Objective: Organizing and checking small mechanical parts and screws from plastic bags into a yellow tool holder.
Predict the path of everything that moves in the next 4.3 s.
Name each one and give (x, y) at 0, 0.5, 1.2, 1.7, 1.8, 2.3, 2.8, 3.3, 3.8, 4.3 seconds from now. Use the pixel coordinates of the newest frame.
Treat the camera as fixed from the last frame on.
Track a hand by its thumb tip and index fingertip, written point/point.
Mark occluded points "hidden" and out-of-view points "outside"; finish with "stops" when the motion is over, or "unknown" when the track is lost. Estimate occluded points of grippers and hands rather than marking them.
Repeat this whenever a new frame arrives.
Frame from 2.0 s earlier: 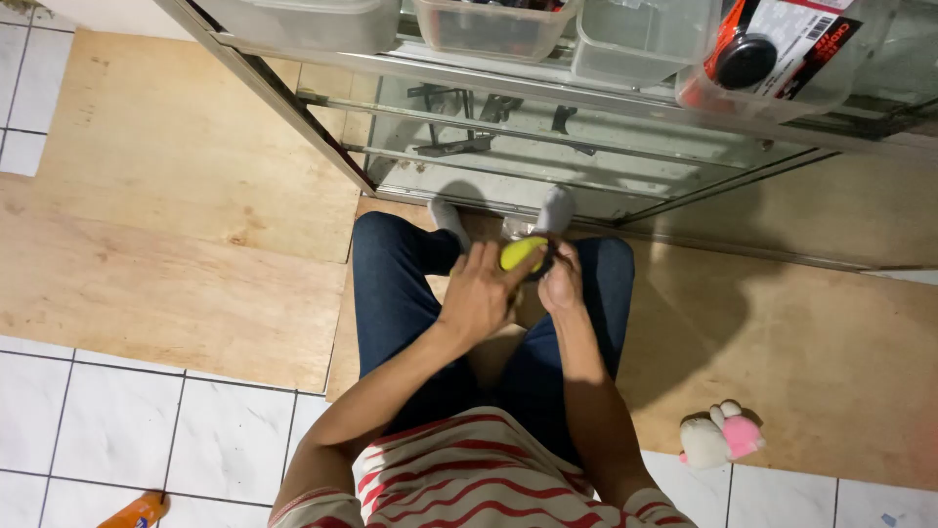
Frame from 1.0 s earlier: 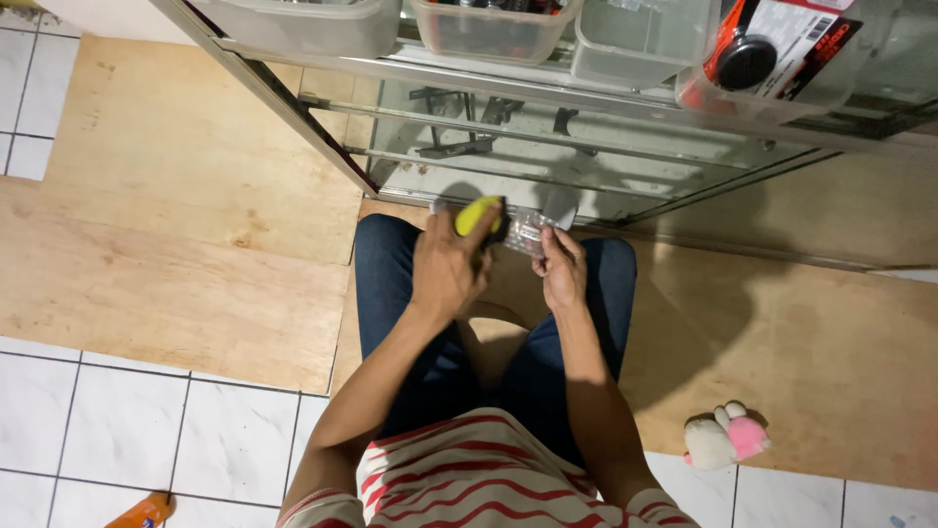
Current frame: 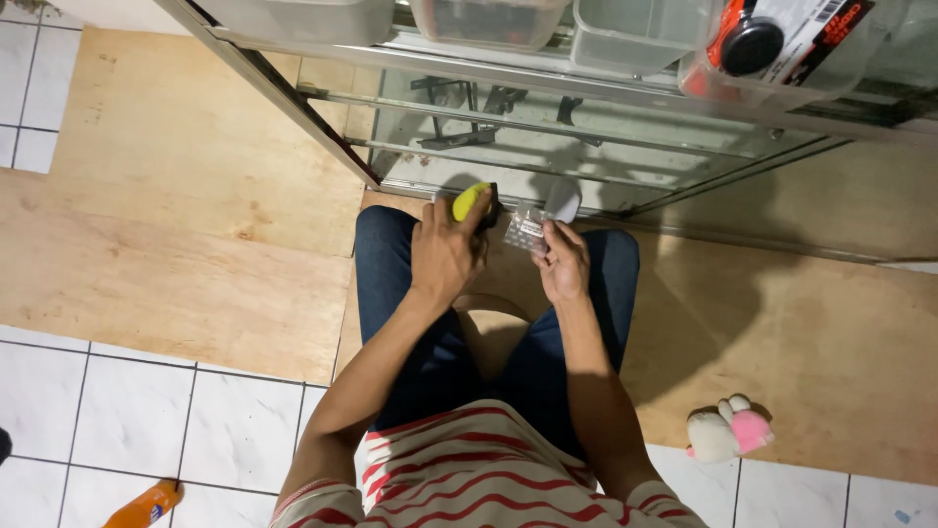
yellow cloth with black trim: (472, 202) (491, 216) (462, 200) (474, 193) (491, 207) (466, 197) (496, 216) (500, 221) (508, 232) (515, 245)
left hand: (480, 242)/(487, 187) (496, 254)/(507, 206) (473, 236)/(478, 183) (482, 230)/(487, 179) (492, 245)/(508, 197) (476, 234)/(481, 180) (497, 257)/(514, 203) (498, 263)/(516, 211) (506, 275)/(525, 222) (511, 287)/(534, 242)

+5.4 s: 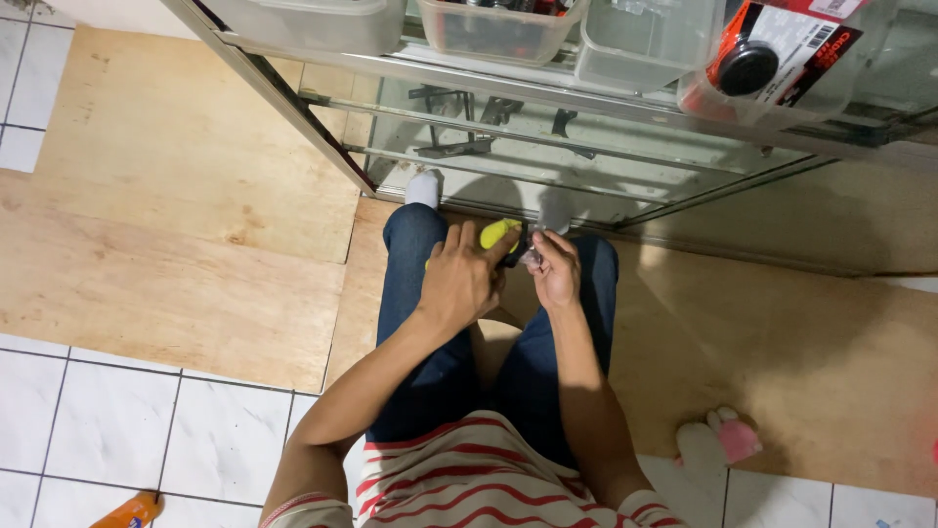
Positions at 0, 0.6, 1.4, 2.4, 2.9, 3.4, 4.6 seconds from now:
small clear bag of metal parts: (532, 248) (527, 248) (529, 250) (528, 234) (521, 224) (534, 247) (527, 238)
left hand: (497, 277)/(518, 226) (493, 274)/(514, 225) (496, 279)/(515, 232) (485, 272)/(502, 227) (505, 284)/(527, 240) (501, 281)/(518, 231) (483, 259)/(503, 218)

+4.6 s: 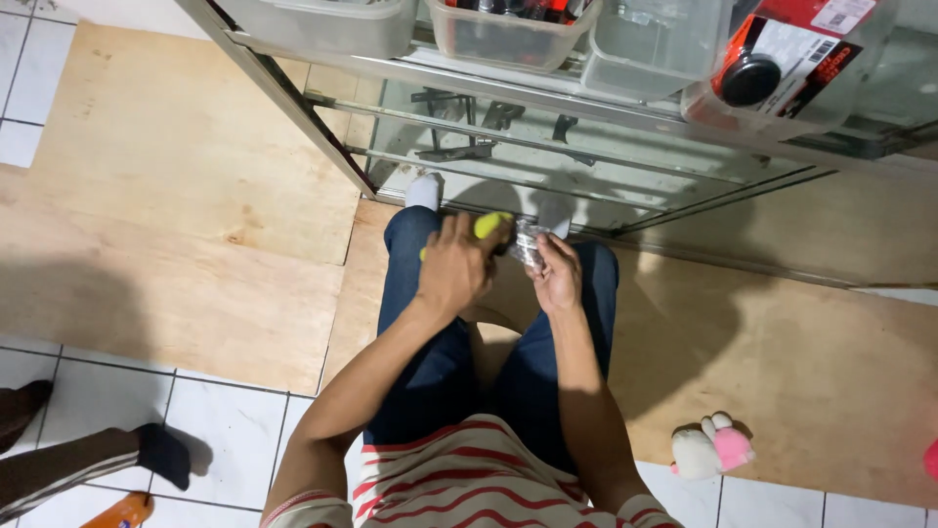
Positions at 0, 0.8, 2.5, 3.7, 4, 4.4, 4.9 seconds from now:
yellow cloth with black trim: (491, 226) (513, 251) (494, 243) (506, 227) (488, 209) (513, 224) (513, 226)
small clear bag of metal parts: (528, 243) (642, 173) hidden hidden hidden hidden hidden
left hand: (485, 263)/(506, 223) (515, 264)/(517, 225) (500, 261)/(498, 222) (502, 260)/(518, 220) (496, 243)/(506, 201) (510, 257)/(527, 219) (507, 251)/(528, 217)
right hand: (542, 239)/(535, 236) (673, 177)/(677, 175) unknown

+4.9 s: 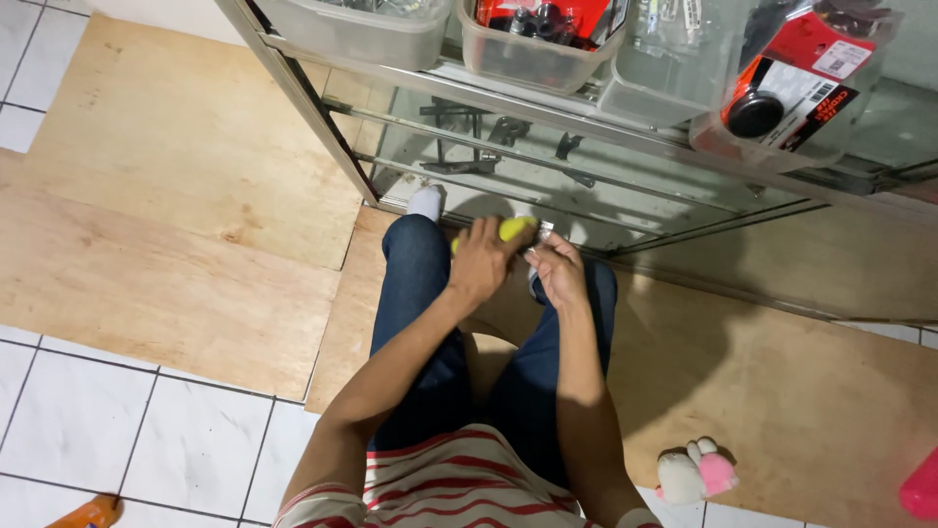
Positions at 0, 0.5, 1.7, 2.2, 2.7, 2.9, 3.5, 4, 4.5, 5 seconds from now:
yellow cloth with black trim: (514, 230) (514, 237) (514, 253) (513, 221) (516, 216) (513, 235) (521, 235) (499, 247) (495, 228) (509, 234)
small clear bag of screws: (541, 236) (539, 239) (559, 235) (536, 244) (548, 236) (541, 239) (539, 242) (537, 245) (527, 251) (531, 261)
left hand: (508, 255)/(530, 222) (509, 266)/(529, 231) (522, 248)/(510, 230) (518, 256)/(524, 221) (519, 255)/(526, 223) (520, 269)/(530, 247) (522, 257)/(530, 232) (506, 270)/(515, 254) (500, 255)/(512, 241) (513, 267)/(527, 253)
right hand: (538, 245)/(531, 230) (536, 248)/(533, 243) (560, 234)/(563, 229) (546, 245)/(538, 230) (544, 243)/(555, 218) (538, 248)/(539, 233) (533, 253)/(530, 245) (548, 248)/(547, 239) (537, 249)/(534, 238) (534, 257)/(531, 247)

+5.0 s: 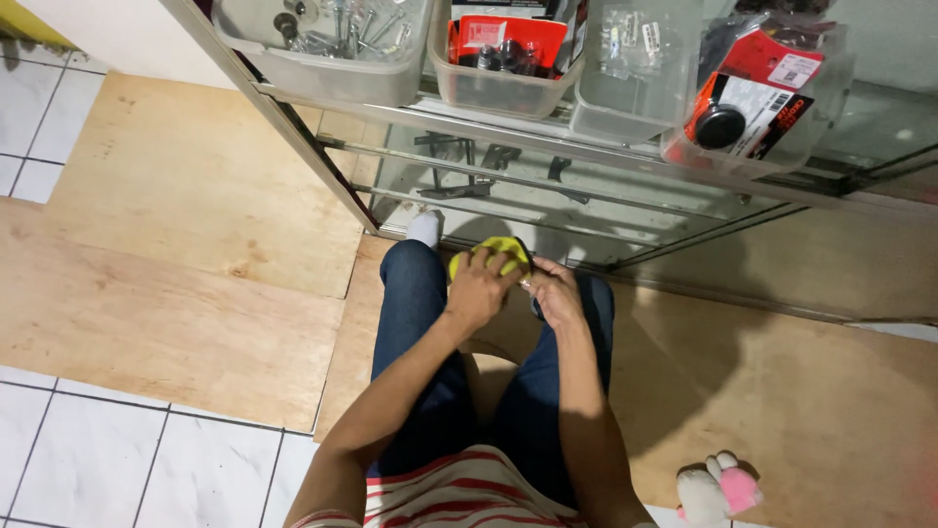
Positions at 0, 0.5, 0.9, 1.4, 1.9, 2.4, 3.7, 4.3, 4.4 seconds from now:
yellow cloth with black trim: (500, 254) (504, 261) (484, 243) (489, 243) (482, 238) (478, 241) (514, 284) (537, 311) (532, 299)
small clear bag of screws: (528, 279) (529, 273) (529, 267) (538, 258) (527, 265) (533, 258) (544, 269) (555, 256) (555, 250)
left hand: (506, 286)/(518, 271) (510, 291)/(524, 276) (493, 274)/(506, 255) (498, 275)/(510, 254) (494, 268)/(503, 251) (490, 273)/(498, 254) (517, 291)/(524, 269) (540, 306)/(544, 283) (535, 297)/(539, 275)
right hand: (530, 275)/(526, 265) (530, 274)/(524, 262) (535, 266)/(530, 255) (546, 263)/(543, 253) (538, 265)/(533, 257) (545, 260)/(539, 250) (543, 257)/(544, 253) (563, 253)/(556, 249) (565, 253)/(555, 245)

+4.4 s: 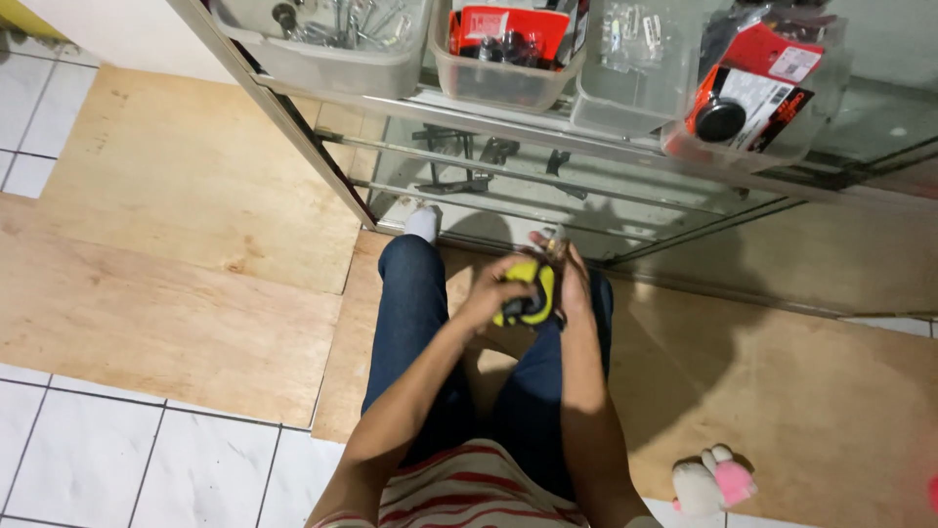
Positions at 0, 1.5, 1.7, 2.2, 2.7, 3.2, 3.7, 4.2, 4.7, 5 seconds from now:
yellow cloth with black trim: (528, 292) (505, 281) (504, 279) (497, 285) (474, 262) (474, 255) (474, 252) (476, 259) (482, 253) (473, 252)
small clear bag of screws: (551, 243) (537, 256) (545, 247) (508, 272) (490, 301) outside (595, 7) hidden hidden hidden
left hand: (531, 291)/(535, 269) (501, 261)/(511, 254) (499, 261)/(508, 251) (490, 259)/(507, 256) (463, 242)/(482, 238) (463, 236)/(479, 227) (467, 235)/(480, 227) (471, 241)/(485, 232) (477, 236)/(488, 227) (471, 234)/(481, 224)
right hand: (561, 247)/(551, 239) (537, 250)/(535, 253) (551, 245)/(549, 251) (517, 277)/(520, 274) (507, 292)/(508, 293) (603, 3)/(622, 6) outside outside outside outside

